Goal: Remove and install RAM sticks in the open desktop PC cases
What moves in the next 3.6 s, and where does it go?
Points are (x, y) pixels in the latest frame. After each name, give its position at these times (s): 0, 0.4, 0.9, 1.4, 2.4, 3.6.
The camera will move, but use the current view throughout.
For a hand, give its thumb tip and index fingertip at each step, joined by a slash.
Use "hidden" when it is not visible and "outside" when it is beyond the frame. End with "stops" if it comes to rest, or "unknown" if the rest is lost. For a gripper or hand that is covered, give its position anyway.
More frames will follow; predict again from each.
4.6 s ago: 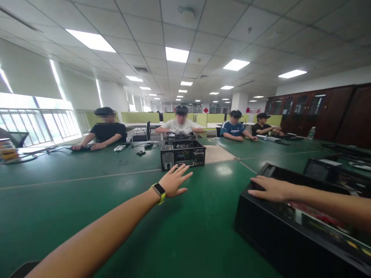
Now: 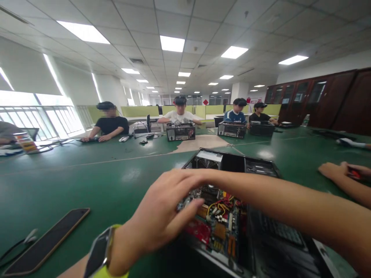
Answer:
black PC case with red card and blue motherboard: hidden (215, 207) (184, 184) stops
left hand: (200, 205)/(207, 184) (164, 203)/(158, 217) (191, 181)/(187, 183) (192, 206)/(192, 203) (196, 200)/(188, 204) (183, 196)/(181, 190)

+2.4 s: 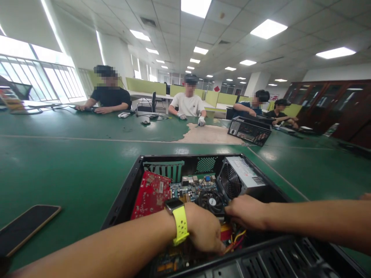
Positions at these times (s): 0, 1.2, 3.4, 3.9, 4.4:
black PC case with red card and blue motherboard: (200, 220) (200, 220) (218, 228) hidden hidden
left hand: (217, 247)/(205, 256) (194, 228)/(192, 219) (135, 178)/(136, 164) (180, 182)/(183, 175) (114, 208)/(114, 205)
right hand: (236, 219)/(234, 219) (222, 214)/(220, 212) unknown

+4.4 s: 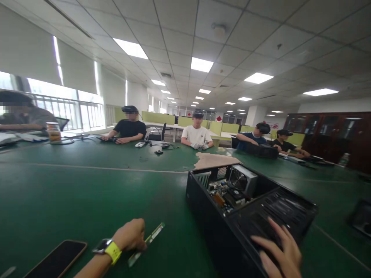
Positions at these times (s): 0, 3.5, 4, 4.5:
left hand: (141, 247)/(141, 244) (240, 272)/(221, 262) unknown

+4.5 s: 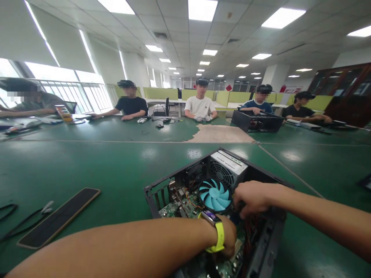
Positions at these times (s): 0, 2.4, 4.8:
black PC case with turquoise fan: (217, 216) (211, 167) hidden
left hand: (228, 257)/(224, 249) (183, 193)/(192, 188) (207, 244)/(211, 240)
right hand: (243, 219)/(237, 210) (199, 179)/(206, 172) (254, 174)/(263, 181)

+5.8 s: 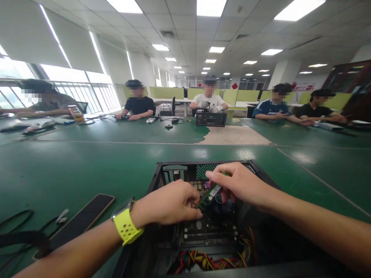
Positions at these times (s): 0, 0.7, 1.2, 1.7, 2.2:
black PC case with dark motherboard and dark fan: (209, 224) (209, 224) (209, 224) (226, 172) (223, 125)
left hand: (202, 217)/(191, 217) (200, 235)/(201, 226) unknown

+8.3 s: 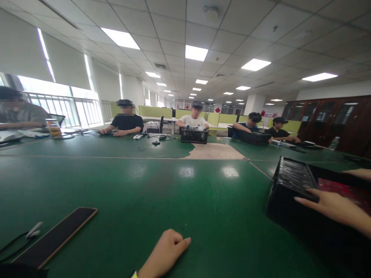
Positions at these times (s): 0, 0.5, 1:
black PC case with red card and blue motherboard: (322, 208) (283, 213) (244, 217)
left hand: (193, 239)/(175, 251) (225, 184)/(204, 196) (244, 218)/(237, 208)

